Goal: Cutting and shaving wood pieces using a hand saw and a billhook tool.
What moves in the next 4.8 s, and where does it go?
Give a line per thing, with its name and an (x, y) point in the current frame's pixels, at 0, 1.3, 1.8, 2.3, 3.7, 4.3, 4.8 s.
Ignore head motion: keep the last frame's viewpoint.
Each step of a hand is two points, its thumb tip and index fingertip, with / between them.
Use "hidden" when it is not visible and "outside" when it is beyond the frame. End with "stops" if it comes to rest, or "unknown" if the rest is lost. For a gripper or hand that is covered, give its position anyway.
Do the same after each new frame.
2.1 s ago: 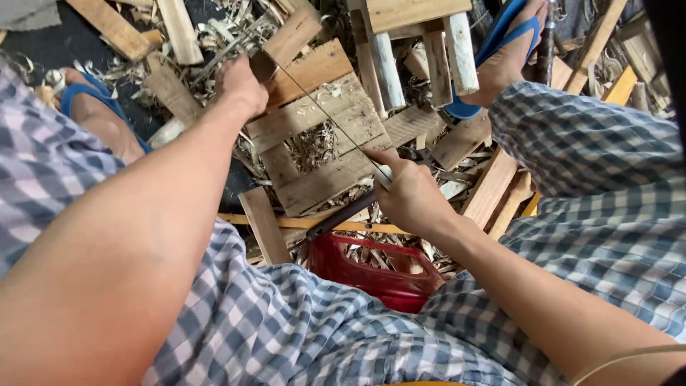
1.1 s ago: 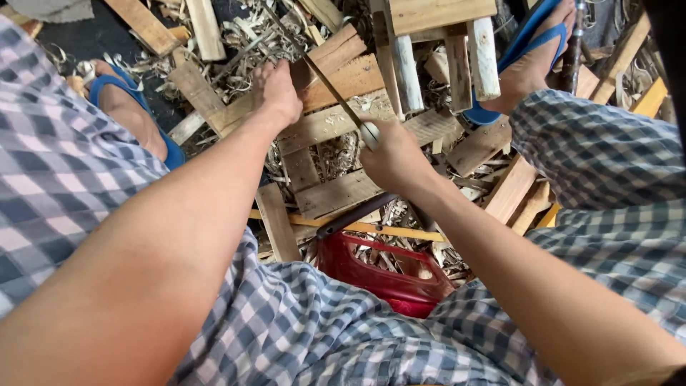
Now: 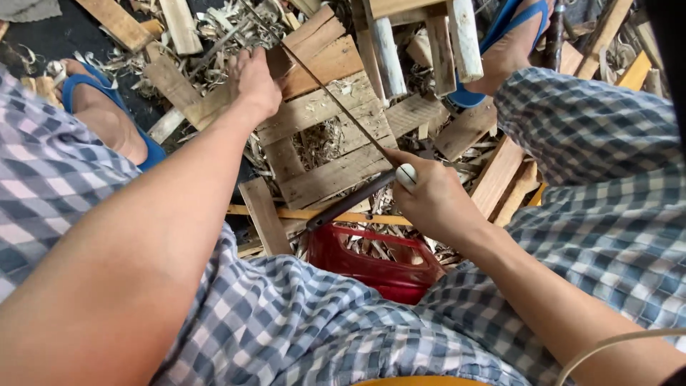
hand saw with black handle: (354, 120) (320, 81) (317, 87) (312, 88) (338, 119) (340, 103) (352, 130)
notched wooden plank: (279, 60) (296, 69) (295, 76) stops
left hand: (262, 92)/(257, 53) (277, 100)/(274, 76) (273, 109)/(275, 75) (268, 115)/(273, 74) (262, 112)/(267, 78) (270, 114)/(274, 69) (264, 109)/(266, 75)
right hand: (397, 188)/(388, 154) (352, 132)/(346, 107) (355, 143)/(343, 112) (345, 144)/(337, 112) (380, 176)/(368, 144) (376, 167)/(372, 128) (389, 197)/(383, 161)

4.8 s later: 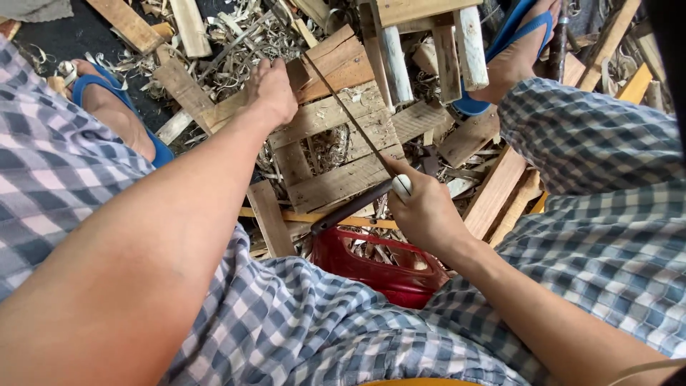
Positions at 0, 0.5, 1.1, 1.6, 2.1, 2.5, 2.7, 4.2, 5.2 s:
hand saw with black handle: (358, 127) (339, 115) (368, 138) (365, 134) (359, 138) (341, 111) (359, 140) (356, 145) (457, 135)
notched wooden plank: (297, 73) (295, 74) (289, 61) (298, 69) (298, 70) (301, 68) (297, 74) (298, 66) (270, 21)
left hand: (268, 103)/(271, 68) (273, 100)/(271, 60) (272, 96)/(273, 71) (275, 93)/(277, 66) (270, 96)/(278, 67) (269, 96)/(283, 54) (267, 101)/(281, 68) (280, 76)/(275, 61) (283, 47)/(256, 29)
right hand: (393, 195)/(388, 159) (380, 177)/(368, 142) (399, 197)/(385, 156) (400, 203)/(391, 166) (399, 211)/(392, 173) (376, 177)/(370, 139) (391, 208)/(386, 172) (391, 204)/(387, 165) (412, 172)/(418, 140)

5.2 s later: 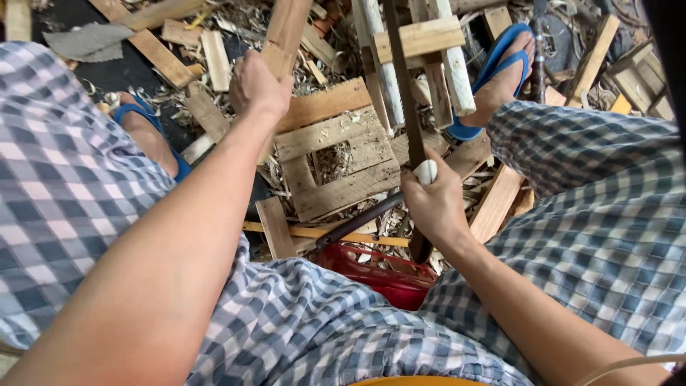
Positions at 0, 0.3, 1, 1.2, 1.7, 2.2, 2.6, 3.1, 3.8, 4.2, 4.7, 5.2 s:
hand saw with black handle: (411, 116) (354, 143) (330, 177) stops
notched wooden plank: (277, 59) (278, 60) (280, 54) (310, 46) (359, 52) (363, 50) (365, 52) (364, 68) (336, 141) (338, 160) (335, 121) (322, 94)
left hand: (287, 80)/(264, 66) (303, 23)/(287, 11) (313, 34)/outside (328, 66)/(324, 16) (358, 88)/(365, 2) (363, 70)/(355, 34) (364, 73)/(358, 40) (351, 89)/(347, 59) (352, 141)/(369, 139) (361, 151)/(371, 162) (345, 107)/(358, 99) (355, 96)/(324, 123)
right hand: (404, 179)/(407, 150) (381, 203)/(383, 160) (375, 178)/(382, 143) outside outside/(402, 0) outside/(416, 13) outside/(422, 13) outside/(430, 12) (359, 90)/(365, 92) (335, 115)/(327, 116) (396, 47)/(404, 51) (358, 72)/(376, 1)

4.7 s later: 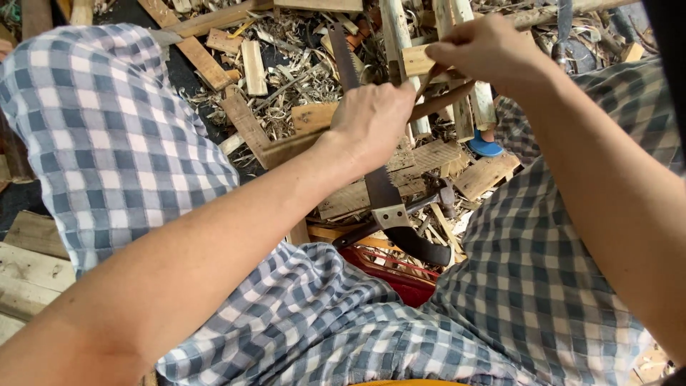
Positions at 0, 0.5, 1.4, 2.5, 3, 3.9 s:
notched wooden plank: (370, 120) (362, 93) (355, 103) (341, 73) (345, 73) (315, 42)
left hand: (383, 105)/(394, 99) (392, 95)/(363, 119) (374, 85)/(367, 97) (374, 23)/(381, 5) outside outside
right hand: (431, 54)/(437, 60) (397, 74)/(418, 11) (374, 67)/(387, 37) (334, 222)/(355, 234) (376, 73)/(337, 105) (401, 59)/(342, 88)

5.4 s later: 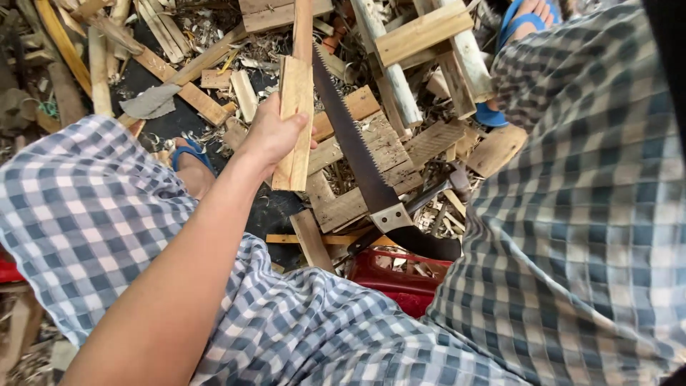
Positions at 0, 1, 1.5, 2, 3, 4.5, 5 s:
hand saw with black handle: (359, 159) (359, 159) (359, 159) (359, 159) (359, 159) (381, 145) (443, 80)
notched wooden plank: (297, 96) (292, 107) (299, 81) (282, 82) (301, 131) (314, 145) (314, 145)
long-handled billhook: hidden hidden hidden outside (535, 165) hidden hidden
left hand: (303, 113)/(298, 101) (298, 127)/(291, 119) (314, 115)/(305, 105) (289, 113)/(283, 96) (304, 141)/(296, 135) (373, 158)/(374, 155) (424, 58)/(431, 61)

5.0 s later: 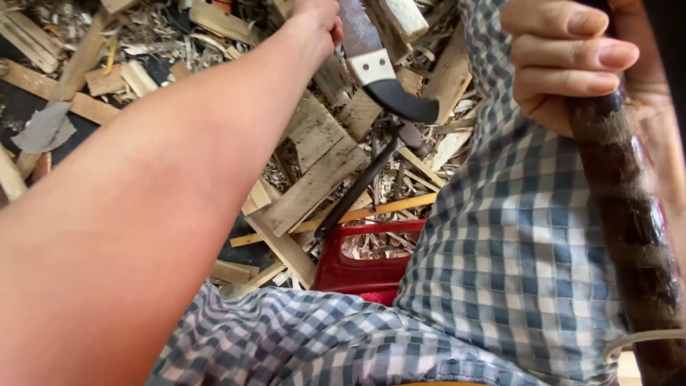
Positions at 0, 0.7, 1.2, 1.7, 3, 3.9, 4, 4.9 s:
hand saw with black handle: (359, 32) (343, 34) stops
notched wooden plank: (226, 149) (226, 149) (221, 142) (249, 129) (220, 113) (219, 121) (221, 118) (219, 113)
long-handled billhook: hidden (537, 120) (403, 188) (385, 200) (382, 212) (385, 220) (384, 221) (378, 221)
left hand: (331, 7)/(340, 10) (247, 46)/(252, 35) (247, 159)/(186, 156) (260, 178)/(248, 161) (193, 146)/(197, 128) (191, 152)/(193, 157) (202, 158)/(197, 155) (197, 139)/(201, 134)

